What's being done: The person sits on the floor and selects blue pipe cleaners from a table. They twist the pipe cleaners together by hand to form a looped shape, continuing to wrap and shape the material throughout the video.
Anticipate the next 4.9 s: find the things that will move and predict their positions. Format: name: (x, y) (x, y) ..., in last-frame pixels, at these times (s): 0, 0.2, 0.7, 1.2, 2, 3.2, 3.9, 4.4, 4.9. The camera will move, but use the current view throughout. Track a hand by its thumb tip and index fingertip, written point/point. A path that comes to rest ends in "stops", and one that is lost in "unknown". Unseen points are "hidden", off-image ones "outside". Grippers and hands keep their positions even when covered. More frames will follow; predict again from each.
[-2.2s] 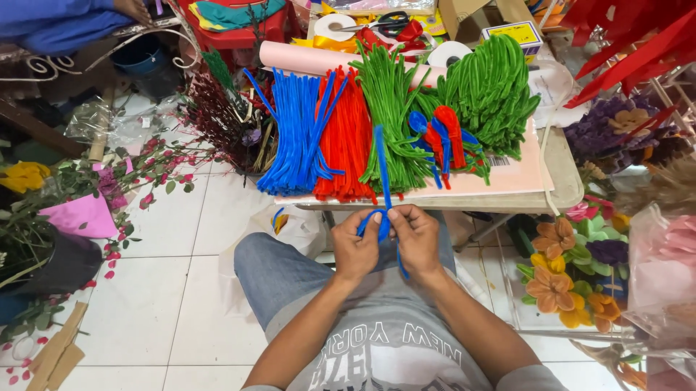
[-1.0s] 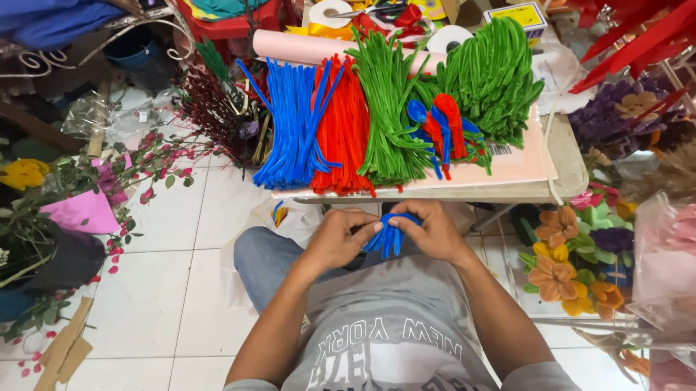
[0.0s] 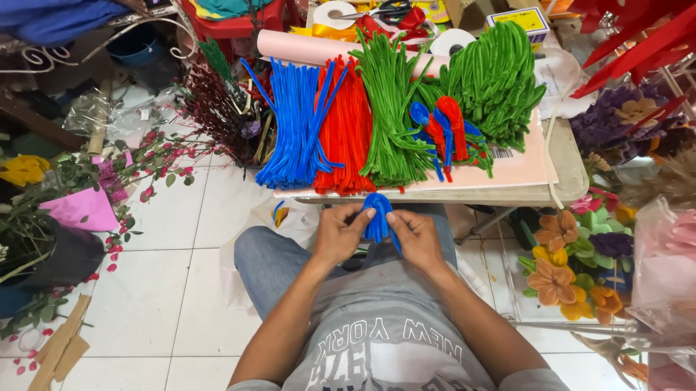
bunch of blue pipe cleaners: (377, 217) (377, 216) (380, 213) (382, 208) (386, 204) (383, 197) (376, 218) (381, 208) (373, 223)
left hand: (375, 213)/(377, 212) (374, 211)/(374, 209) (376, 207)/(377, 206) (376, 209)/(377, 199) (380, 216)/(380, 213) (382, 210)/(383, 205) (370, 190)/(369, 207) (387, 213)/(387, 214) (358, 194)/(382, 206)
right hand: (388, 217)/(379, 221) (388, 218)/(377, 223) (378, 221)/(373, 225) (384, 216)/(379, 221) (388, 210)/(382, 212) (385, 209)/(374, 226) (383, 227)/(377, 250) (387, 224)/(378, 243) (381, 235)/(371, 254)

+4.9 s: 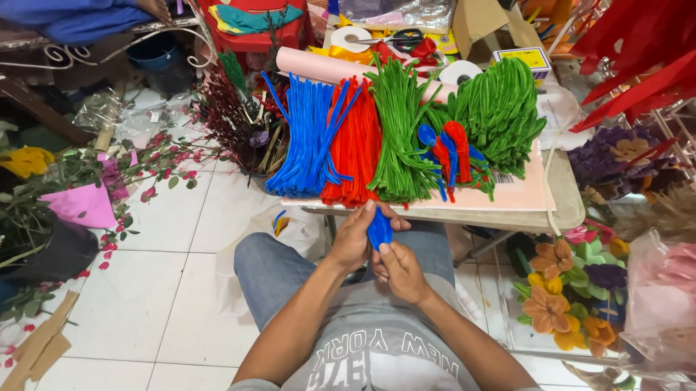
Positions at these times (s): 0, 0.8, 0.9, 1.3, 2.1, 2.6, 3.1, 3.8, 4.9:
bunch of blue pipe cleaners: (380, 230) (391, 217) (390, 221) (391, 225) (388, 230) (393, 214) (392, 212) (383, 231) (380, 235)
left hand: (369, 200)/(391, 214) (398, 220)/(404, 213) (394, 212)/(401, 214) (388, 198)/(394, 228) (381, 204)/(389, 216) (403, 220)/(395, 250) (396, 221)/(414, 226) (374, 204)/(387, 217) (379, 209)/(373, 230)
right hand: (386, 242)/(375, 261) (392, 234)/(381, 253) (391, 235)/(380, 254) (393, 239)/(381, 258) (390, 242)/(377, 263) (398, 234)/(386, 252) (391, 237)/(382, 254) (388, 243)/(382, 261) (384, 250)/(378, 266)

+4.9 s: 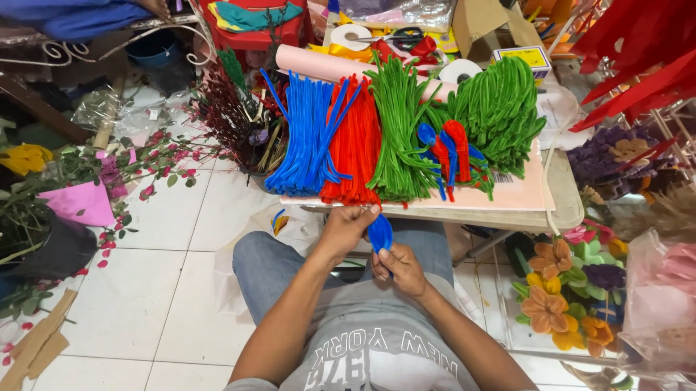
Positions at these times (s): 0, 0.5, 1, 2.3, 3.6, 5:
bunch of blue pipe cleaners: (380, 234) (381, 233) (378, 235) (404, 259) (383, 216) (378, 241)
left hand: (379, 207)/(372, 228) (375, 206)/(392, 214) (373, 206)/(384, 215) (403, 258)/(407, 249) (377, 222)/(377, 215) (381, 245)/(384, 242)
right hand: (383, 249)/(377, 265) (382, 248)/(374, 265) (378, 248)/(372, 266) (406, 261)/(420, 281) (388, 242)/(384, 242) (394, 239)/(382, 234)

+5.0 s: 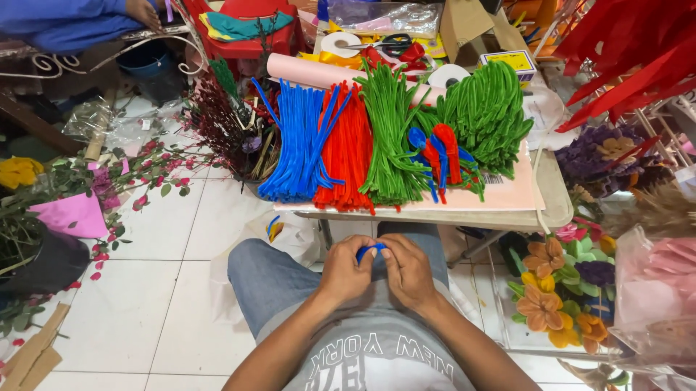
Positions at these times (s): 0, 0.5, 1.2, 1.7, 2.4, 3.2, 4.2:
bunch of blue pipe cleaners: (370, 250) (393, 269) (383, 231) (386, 244) (385, 245) (393, 249) (395, 252)
left hand: (373, 254)/(376, 251) (385, 254)/(391, 251) (379, 247)/(387, 245) (388, 259)/(388, 252) (385, 255)/(387, 249) (389, 258)/(391, 249) (389, 274)/(393, 267)
right hand: (385, 247)/(373, 242) (391, 262)/(387, 274) (392, 253)/(384, 244) (388, 245)/(390, 239) (394, 236)/(391, 234) (396, 239)/(396, 244) (402, 231)/(399, 237)

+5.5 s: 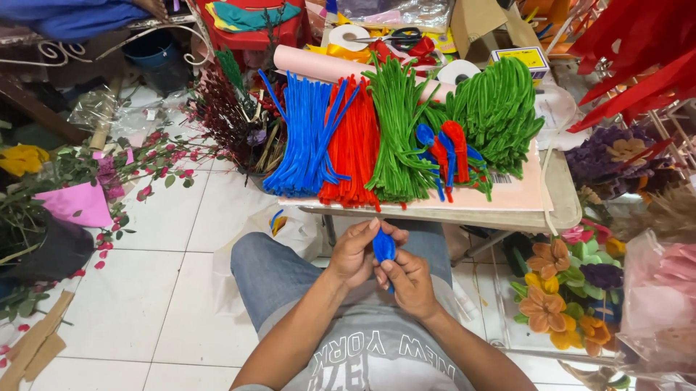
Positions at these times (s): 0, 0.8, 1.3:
bunch of blue pipe cleaners: (384, 248) (377, 242) (387, 223)
left hand: (375, 220)/(389, 233) (376, 212)/(384, 229) (396, 235)/(391, 231)
right hand: (384, 260)/(374, 265) (378, 257)/(375, 266) (385, 249)/(380, 252)

